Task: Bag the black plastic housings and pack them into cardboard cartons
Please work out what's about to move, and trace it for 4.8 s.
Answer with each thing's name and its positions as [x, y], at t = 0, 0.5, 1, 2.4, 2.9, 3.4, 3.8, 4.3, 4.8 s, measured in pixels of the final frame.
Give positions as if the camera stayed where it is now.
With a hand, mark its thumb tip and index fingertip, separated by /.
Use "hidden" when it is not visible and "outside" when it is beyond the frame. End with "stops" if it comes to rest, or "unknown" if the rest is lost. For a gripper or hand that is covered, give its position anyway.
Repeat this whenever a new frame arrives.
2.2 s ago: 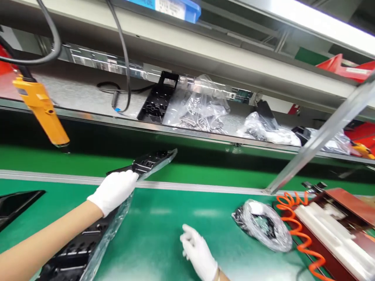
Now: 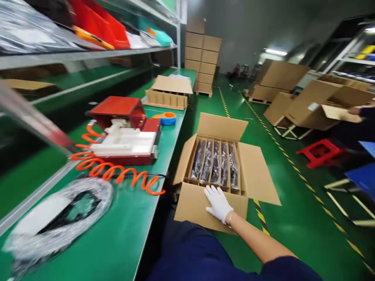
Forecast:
bagged black plastic housing: [198, 159] [198, 159] [198, 159] [198, 162] [201, 166] [197, 184] [192, 180] stops
right hand: [207, 209]/[205, 189] [206, 201]/[204, 186] [206, 199]/[204, 187] [196, 172]/[197, 163] [206, 161]/[205, 152] [202, 181]/[202, 170] [214, 182]/[213, 176] [212, 190]/[209, 185] [211, 191]/[209, 186]

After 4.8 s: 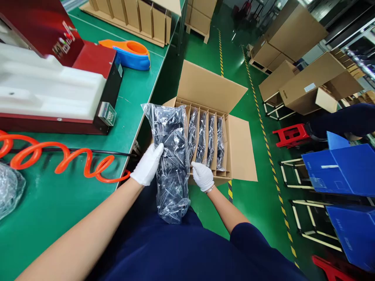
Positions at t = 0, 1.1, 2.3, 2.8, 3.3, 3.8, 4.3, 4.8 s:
bagged black plastic housing: [171, 160] [169, 162] [171, 163] [172, 162] [177, 167] [176, 174] [175, 173] [175, 177]
left hand: [165, 143]/[167, 137] [160, 142]/[163, 134] [163, 143]/[165, 137] [163, 143]/[164, 135] [155, 149]/[155, 139] [147, 165]/[149, 146] [146, 161]/[145, 147] [162, 160]/[161, 145]
right hand: [193, 169]/[191, 163] [175, 144]/[172, 134] [157, 160]/[160, 142] [179, 152]/[185, 139] [183, 159]/[177, 149] [183, 172]/[177, 154] [181, 168]/[176, 151] [180, 164]/[173, 154]

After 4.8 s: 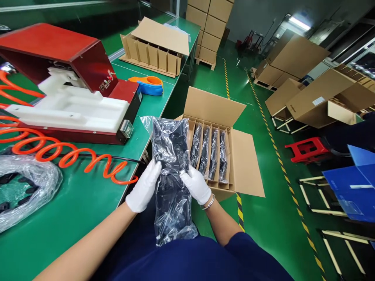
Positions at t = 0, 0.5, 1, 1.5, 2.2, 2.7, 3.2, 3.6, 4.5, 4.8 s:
bagged black plastic housing: [172, 178] [168, 183] [168, 177] [168, 178] [164, 176] [164, 179] [189, 156] [188, 150] stops
left hand: [163, 165]/[164, 153] [168, 177]/[166, 165] [168, 179]/[163, 161] [167, 178]/[163, 163] [162, 173]/[161, 159] [161, 172]/[162, 158] [176, 162]/[171, 153] [180, 179]/[183, 173] [178, 181]/[183, 180] [179, 182]/[182, 180]
right hand: [179, 170]/[174, 162] [185, 166]/[189, 150] [154, 177]/[160, 159] [171, 174]/[174, 160] [170, 207]/[166, 199] [189, 182]/[186, 177] [192, 161]/[190, 158] [190, 156]/[189, 154] stops

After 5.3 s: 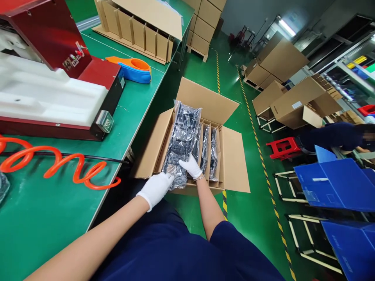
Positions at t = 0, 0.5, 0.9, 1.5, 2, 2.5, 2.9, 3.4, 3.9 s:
bagged black plastic housing: [182, 144] [182, 144] [180, 146] [175, 142] [174, 145] stops
bagged black plastic housing: [186, 148] [186, 148] [186, 148] [186, 148] [184, 147] [191, 146] [194, 147] stops
left hand: [167, 181]/[170, 181] [166, 182]/[171, 181] [169, 181]/[175, 175] [168, 180]/[172, 164] [167, 183]/[171, 168] [166, 183]/[170, 171] stops
right hand: [176, 159]/[180, 150] [177, 161]/[181, 151] [183, 154]/[185, 148] [178, 149]/[182, 143] [184, 151]/[187, 147] [197, 149]/[200, 140] [199, 150]/[201, 141] stops

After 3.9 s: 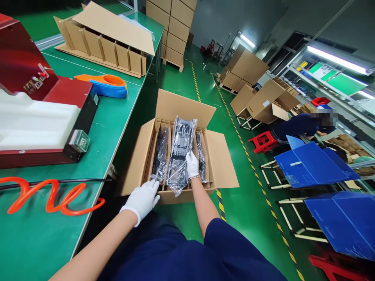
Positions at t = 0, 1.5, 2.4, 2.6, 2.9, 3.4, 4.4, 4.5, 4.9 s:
bagged black plastic housing: [180, 154] [172, 158] [165, 158] [174, 161] stops
right hand: [187, 153]/[186, 148] [181, 149]/[183, 138] [172, 153]/[170, 149] [182, 155]/[183, 149] [181, 162]/[183, 152] [193, 156]/[196, 146] stops

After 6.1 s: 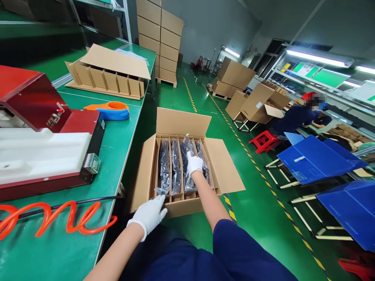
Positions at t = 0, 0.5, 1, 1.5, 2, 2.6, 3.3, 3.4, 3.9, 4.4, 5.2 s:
bagged black plastic housing: hidden [194, 164] [197, 163] [197, 155] [194, 154] [195, 156] [197, 158] [197, 161] [198, 165] [194, 165] hidden
right hand: [190, 161]/[189, 153] [194, 166]/[193, 162] [198, 167]/[197, 161] [203, 161]/[203, 153] [200, 162]/[199, 152] [203, 160]/[200, 153] [202, 159]/[202, 151] [202, 161]/[202, 153] [196, 163]/[198, 158] [198, 165]/[201, 163] [206, 157]/[206, 148]

